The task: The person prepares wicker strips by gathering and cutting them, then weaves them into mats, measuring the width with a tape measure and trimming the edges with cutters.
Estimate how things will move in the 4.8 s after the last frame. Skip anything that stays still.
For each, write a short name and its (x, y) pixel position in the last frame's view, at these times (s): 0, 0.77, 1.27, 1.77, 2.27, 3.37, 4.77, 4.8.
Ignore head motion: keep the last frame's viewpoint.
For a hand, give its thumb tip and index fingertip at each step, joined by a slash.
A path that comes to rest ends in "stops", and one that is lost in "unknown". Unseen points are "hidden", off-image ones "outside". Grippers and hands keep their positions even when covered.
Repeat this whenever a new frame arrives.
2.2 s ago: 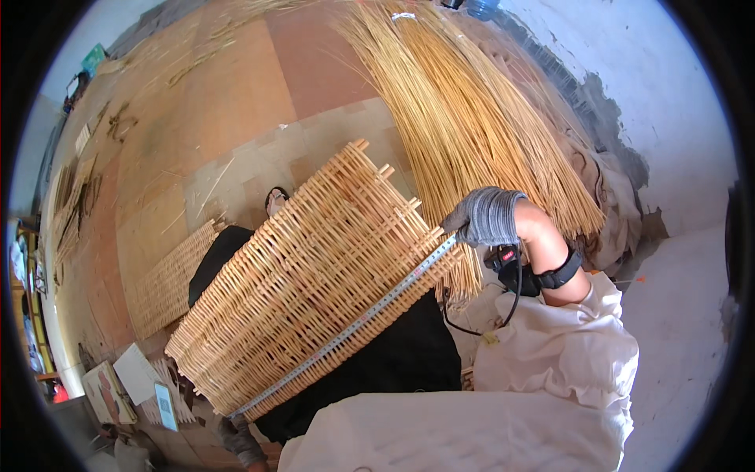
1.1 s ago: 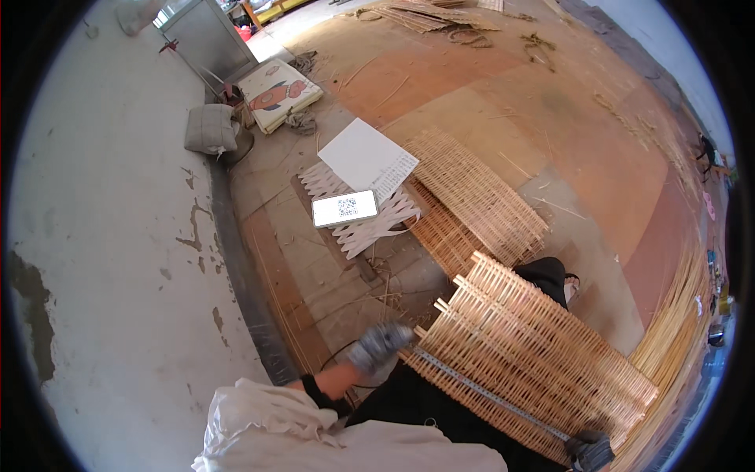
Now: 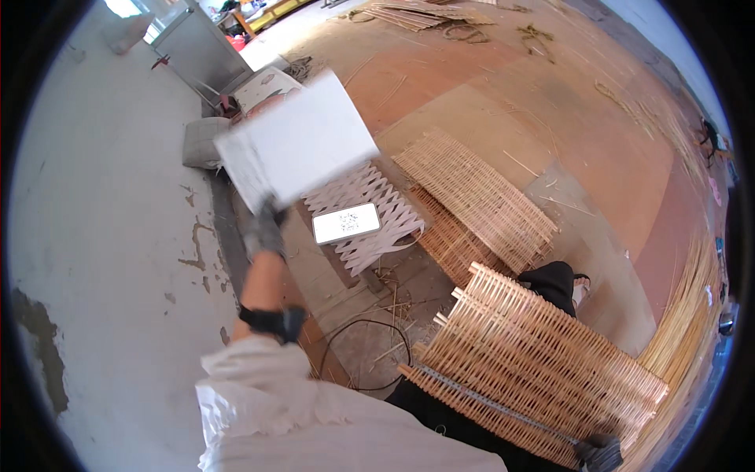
white sheet with handwritten list: (297, 142) (374, 196) (420, 210) (358, 175) (358, 175) (378, 160) (380, 196) (381, 195)
smartphone: (346, 223) (346, 223) (346, 223) (355, 220) (357, 224) (324, 200) stops
left hand: (270, 197)/(267, 195) (357, 251)/(352, 234) (374, 239)/(370, 228) (349, 230)/(339, 222) (344, 249)/(328, 216) (343, 194)/(321, 189) (333, 212)/(332, 215) (329, 206)/(329, 209)

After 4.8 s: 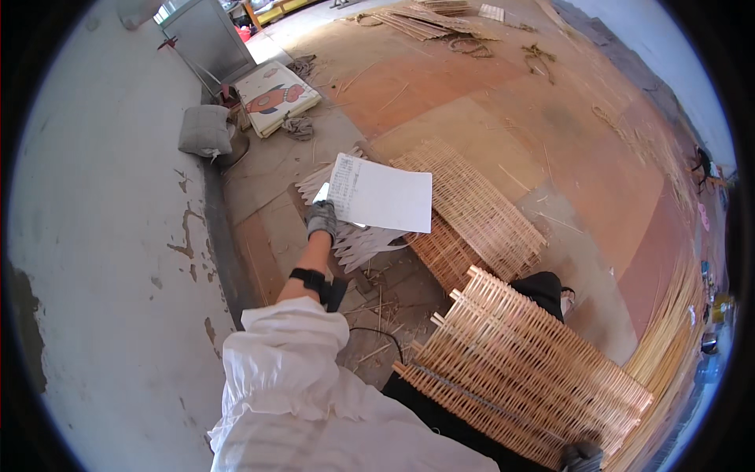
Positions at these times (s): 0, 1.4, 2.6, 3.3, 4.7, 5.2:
woven wicker panel: (525, 366) (523, 374) (529, 368) (530, 363) (561, 397) (563, 400)
tape measure: (491, 405) (491, 412) (490, 401) (490, 397) (581, 380) (588, 374)
white sheet with handwritten list: (380, 195) (374, 255) (418, 196) (383, 200) (406, 249) (406, 249)
smartphone: (322, 194) (358, 205) (336, 192) stops
left hand: (327, 202)/(325, 205) (346, 198)/(351, 184) (350, 258)/(347, 241) (337, 255)/(333, 242) (454, 275)/(447, 257) (471, 264)/(457, 249)
right hand: (571, 451)/(573, 449) (573, 452)/(573, 452) (567, 453)/(566, 451) (567, 454)/(565, 456) (639, 434)/(636, 433) (633, 427)/(636, 424)

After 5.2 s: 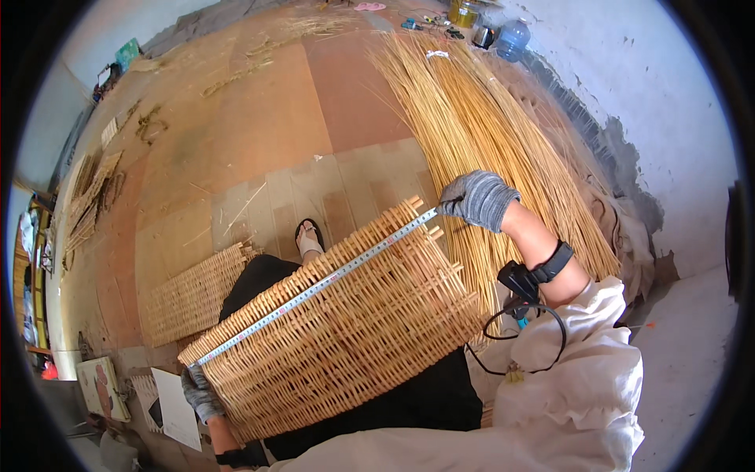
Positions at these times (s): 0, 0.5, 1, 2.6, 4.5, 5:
woven wicker panel: (336, 324) (346, 331) (348, 326) (336, 320) (331, 308) (347, 311)
tape measure: (321, 284) (349, 285) (331, 287) (351, 391) (339, 392) (308, 421)
left hand: (193, 364)/(187, 362) (190, 350)/(189, 348) (184, 346)/(184, 344) (231, 405)/(233, 399) (154, 386)/(150, 381) (248, 418)/(246, 416)
right hand: (444, 212)/(447, 202) (494, 225)/(488, 221) (449, 239)/(447, 234) (527, 289)/(516, 289) (535, 274)/(533, 275) (550, 260)/(546, 264)

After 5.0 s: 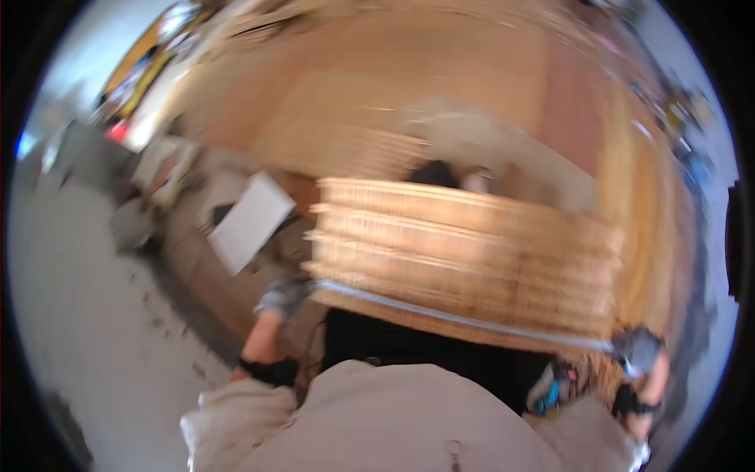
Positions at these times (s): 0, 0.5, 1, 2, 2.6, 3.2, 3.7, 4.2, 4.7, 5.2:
woven wicker panel: (466, 262) (483, 264) (458, 271) (483, 273) (485, 272) (528, 263) (527, 266) (488, 263) (442, 271) (440, 256)
tape measure: (466, 321) (484, 322) (462, 304) (501, 230) (498, 226) (570, 397) (546, 410) stops
purple-handled cutters: hidden hidden hidden hidden hidden (516, 355) (516, 355) (599, 379) (448, 272) (358, 199)
left hand: (312, 284)/(306, 282) (292, 275)/(292, 268) (292, 258)/(286, 263) (324, 194)/(313, 192) (302, 183)/(301, 191) (498, 343)/(543, 285) (503, 376)/(536, 323) (566, 388)/(574, 369) (337, 171)/(335, 179) (334, 160)/(335, 154)
right hand: (630, 343)/(625, 345) (598, 337)/(599, 333) (618, 331)/(614, 332) (601, 261)/(601, 254) (604, 262)/(606, 257) (564, 391)/(566, 389) (453, 364)/(459, 361) (596, 386)/(605, 375) (449, 307)/(471, 254) (382, 219)/(391, 180)

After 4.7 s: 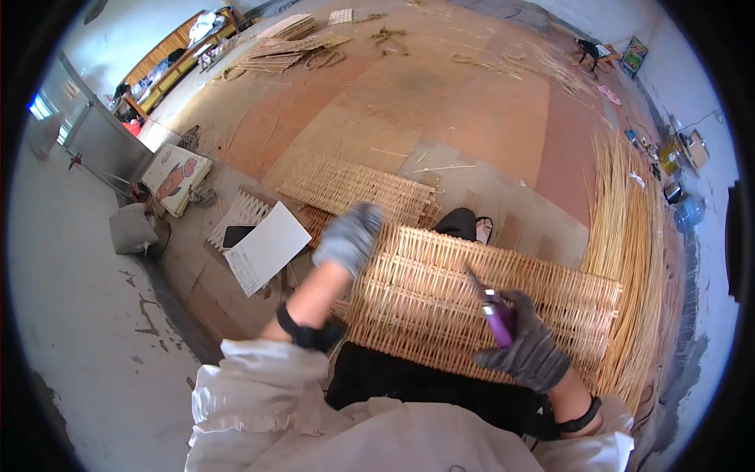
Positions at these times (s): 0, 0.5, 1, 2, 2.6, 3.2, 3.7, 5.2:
woven wicker panel: (478, 309) (468, 297) (481, 306) (550, 298) (534, 297) (534, 296) (537, 298) (499, 269)
purple-handled cutters: (492, 309) (397, 238) (414, 252) (572, 415) (611, 389) (611, 387) (593, 404) (602, 344)
thin wicker strip offcut: hidden (349, 167) (298, 149) hidden hidden hidden hidden hidden
left hand: (379, 209)/(372, 216) (369, 197)/(368, 190) (340, 182)/(334, 178) (565, 384)/(589, 357) (560, 389)/(573, 363) (564, 386)/(576, 360) (564, 388)/(578, 360) (462, 184)/(432, 188)
right hand: (482, 340)/(503, 296) (417, 259)/(428, 225) (441, 269)/(452, 264) (544, 427)/(558, 418) (593, 404)/(609, 393) (592, 403)/(611, 392) (565, 419)/(575, 411) (580, 358)/(586, 358)

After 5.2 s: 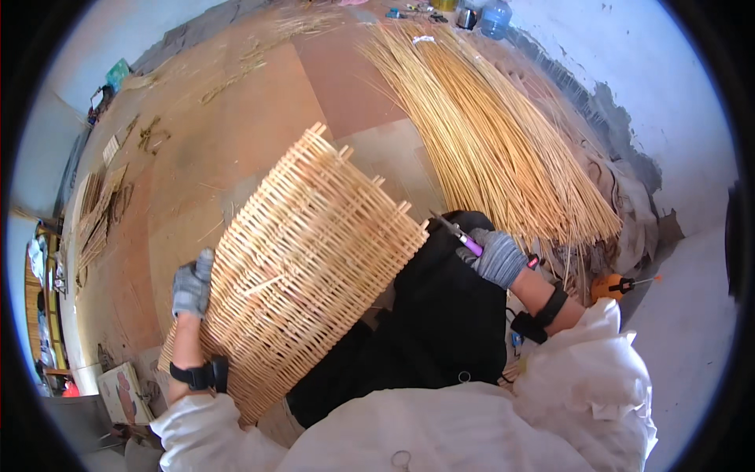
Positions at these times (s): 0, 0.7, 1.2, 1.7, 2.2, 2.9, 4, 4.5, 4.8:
woven wicker panel: (301, 271) (334, 310) (333, 320) (340, 323) (344, 325) (351, 325) (362, 320) (350, 302) (363, 311)
purple-handled cutters: (461, 236) (480, 277) (446, 277) (437, 286) (433, 266) (421, 234) (442, 240) (454, 217) (418, 222)
left hand: (208, 252)/(207, 266) (235, 317)/(238, 336) (242, 316)/(240, 340) (249, 317)/(247, 337) (256, 317)/(256, 329) (262, 313)/(262, 318) (271, 289)/(273, 298) (283, 285)/(262, 290) (324, 276)/(296, 257)
right hand: (461, 260)/(472, 249) (485, 292)/(486, 269) (464, 289)/(472, 272) (438, 317)/(434, 275) (434, 290)/(443, 246) (425, 254)/(434, 237) (424, 260)/(438, 238) (448, 237)/(452, 216) (416, 243)/(418, 220)

